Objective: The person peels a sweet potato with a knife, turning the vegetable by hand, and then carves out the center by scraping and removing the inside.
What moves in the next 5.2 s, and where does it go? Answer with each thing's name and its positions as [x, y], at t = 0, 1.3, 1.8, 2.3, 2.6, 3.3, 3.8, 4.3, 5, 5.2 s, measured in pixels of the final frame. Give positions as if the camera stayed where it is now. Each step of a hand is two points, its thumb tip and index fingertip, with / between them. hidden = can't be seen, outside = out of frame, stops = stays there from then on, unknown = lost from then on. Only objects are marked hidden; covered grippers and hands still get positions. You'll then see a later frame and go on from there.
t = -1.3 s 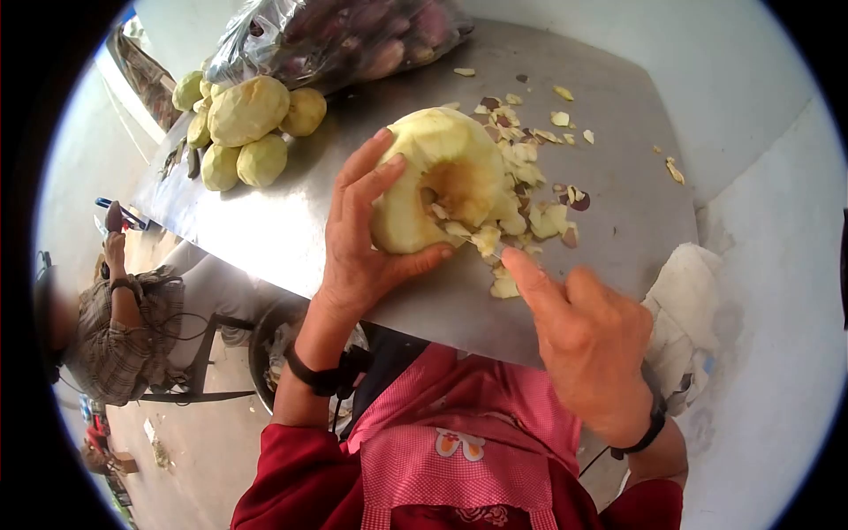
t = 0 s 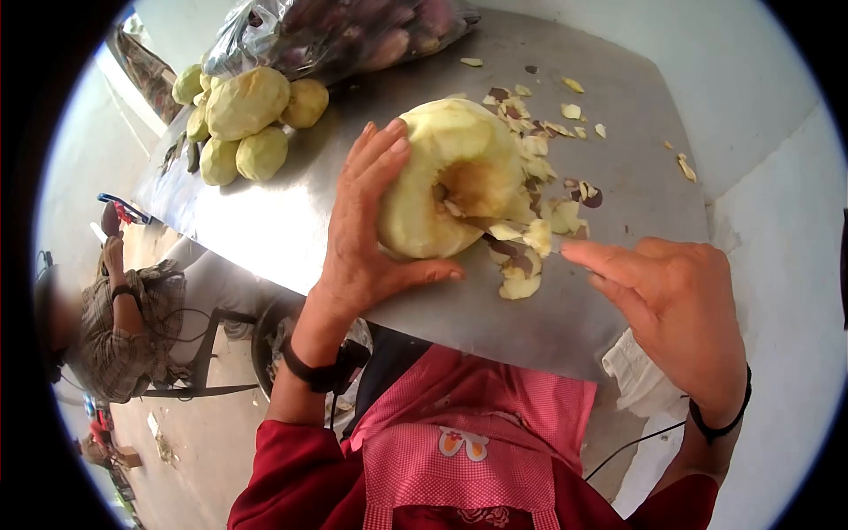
large peeled hollowed sweet potato: [450, 176] [446, 175] [445, 177] [444, 174] [424, 158] stops
steel kitchen knife: [543, 242] [553, 222] [532, 223] [517, 253] [511, 236] [538, 183] [527, 210] [478, 243] [502, 247] [550, 229]
left hand: [444, 244]/[408, 137] [446, 251]/[410, 142] [444, 258]/[413, 146] [445, 247]/[411, 143] [431, 221]/[396, 128] [429, 227]/[383, 120] [429, 227]/[379, 119] unknown
right hand: [611, 280]/[583, 243] [607, 248]/[581, 212] [561, 228]/[536, 215] [555, 261]/[524, 243] [558, 245]/[522, 230] [584, 198]/[561, 171] [584, 249]/[554, 218] [538, 316]/[499, 265] [554, 304]/[524, 261] [595, 260]/[570, 219]

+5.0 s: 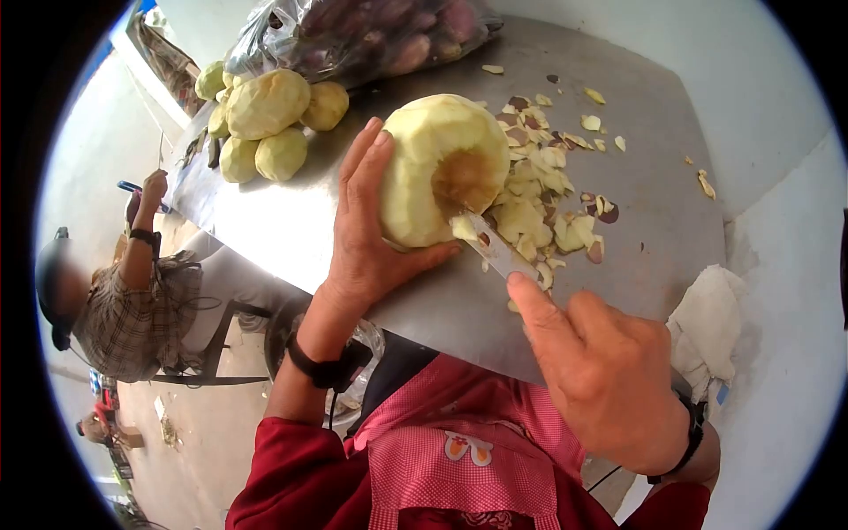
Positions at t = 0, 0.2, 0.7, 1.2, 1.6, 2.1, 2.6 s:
large peeled hollowed sweet potato: [443, 168] [442, 169] [445, 172] [439, 167] [434, 164] [434, 169] [402, 154]
steel kitchen knife: [509, 262] [559, 247] [532, 225] [528, 240] [553, 217] [514, 230] [528, 224]
right hand: [558, 323]/[530, 278] [603, 280]/[580, 238] [570, 253]/[548, 213] [561, 245]/[534, 232] [597, 233]/[579, 212] [571, 265]/[536, 226] [585, 277]/[570, 240]

